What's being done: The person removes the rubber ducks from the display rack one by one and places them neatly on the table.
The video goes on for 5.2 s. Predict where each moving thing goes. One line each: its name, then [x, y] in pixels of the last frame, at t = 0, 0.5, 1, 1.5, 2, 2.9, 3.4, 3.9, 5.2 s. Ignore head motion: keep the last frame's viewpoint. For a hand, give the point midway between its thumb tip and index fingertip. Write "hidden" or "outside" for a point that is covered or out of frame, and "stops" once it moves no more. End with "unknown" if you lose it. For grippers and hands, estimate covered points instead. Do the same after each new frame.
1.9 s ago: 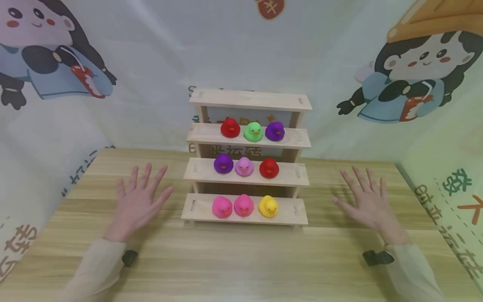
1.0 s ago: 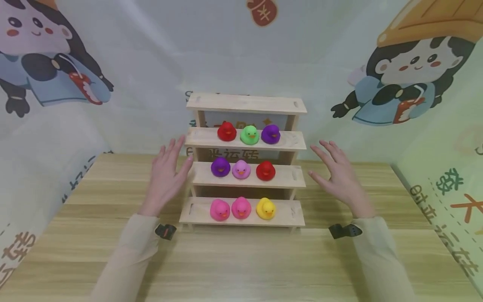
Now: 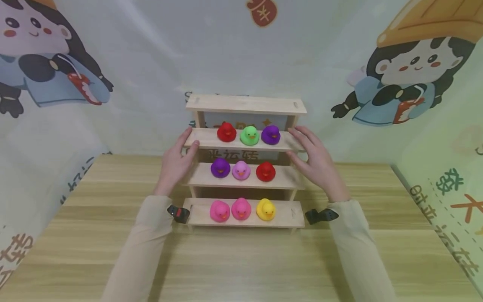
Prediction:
purple rubber duck: [271, 135] [271, 135] [270, 136] [274, 135] [282, 135] [301, 139] [316, 141] [321, 152] [317, 182]
right hand: [279, 142] [266, 134] [264, 134] [268, 133] [275, 134] [294, 137] [308, 139] [313, 149] [308, 178]

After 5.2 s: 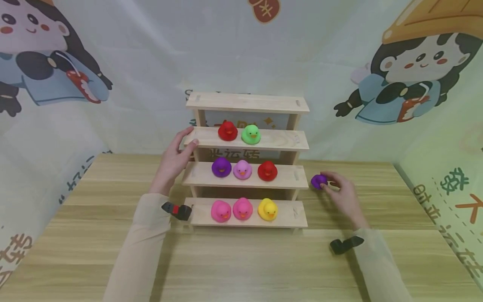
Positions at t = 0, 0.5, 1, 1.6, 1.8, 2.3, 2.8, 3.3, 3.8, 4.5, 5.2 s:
right hand: [310, 177] [311, 182] [311, 183] [314, 175] [314, 171] [310, 153] [300, 145] [281, 136] [266, 135] [246, 133] [246, 135]

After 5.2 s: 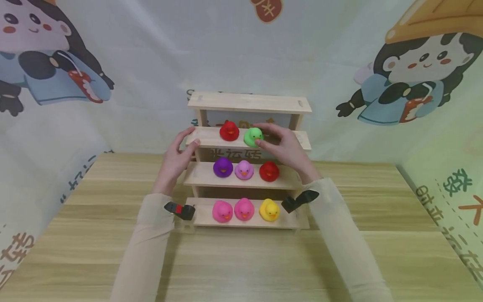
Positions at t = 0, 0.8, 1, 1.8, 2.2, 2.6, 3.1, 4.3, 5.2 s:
green rubber duck: [254, 137] [272, 140] [281, 142] [306, 141] [323, 143] [337, 148] [344, 163] [339, 187] [340, 188]
right hand: [247, 135] [265, 139] [273, 140] [298, 140] [313, 142] [327, 147] [333, 159] [329, 183] [332, 178]

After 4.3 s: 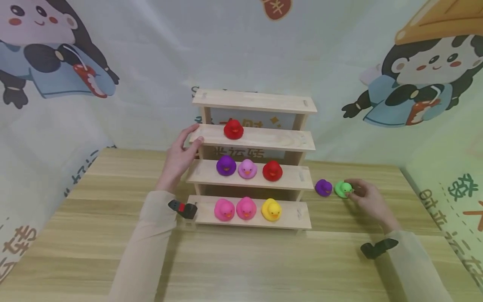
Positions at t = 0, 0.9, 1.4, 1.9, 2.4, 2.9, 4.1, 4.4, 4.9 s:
right hand: [332, 184] [336, 180] [328, 168] [318, 152] [296, 141] [280, 137] [230, 129] stops

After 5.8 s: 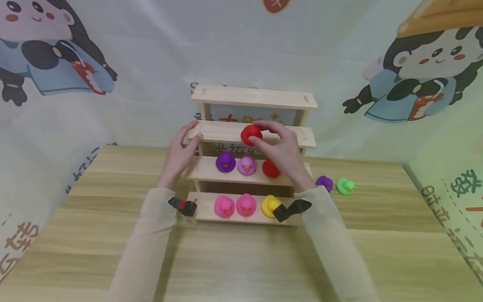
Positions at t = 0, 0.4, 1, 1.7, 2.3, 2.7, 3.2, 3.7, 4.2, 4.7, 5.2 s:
red rubber duck: [251, 135] [268, 137] [290, 140] [331, 149] [352, 158] [361, 162] [367, 171] [367, 179] [366, 185] [364, 187] [363, 188]
right hand: [246, 134] [262, 135] [284, 137] [323, 146] [343, 154] [352, 158] [358, 166] [357, 175] stops

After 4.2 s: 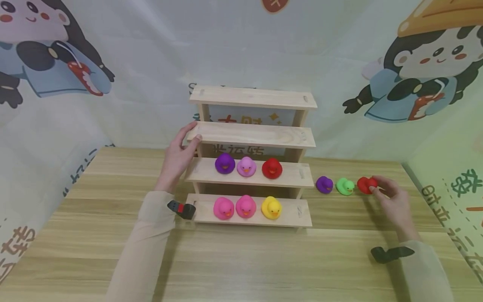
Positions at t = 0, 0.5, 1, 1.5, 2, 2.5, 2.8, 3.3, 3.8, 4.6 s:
left hand: [196, 129] [196, 130] [194, 131] [189, 144] [191, 155] [194, 161] stops
right hand: [356, 179] [354, 182] [357, 179] [351, 170] [340, 163] [327, 159] [317, 159] [297, 162] [278, 163] [266, 166]

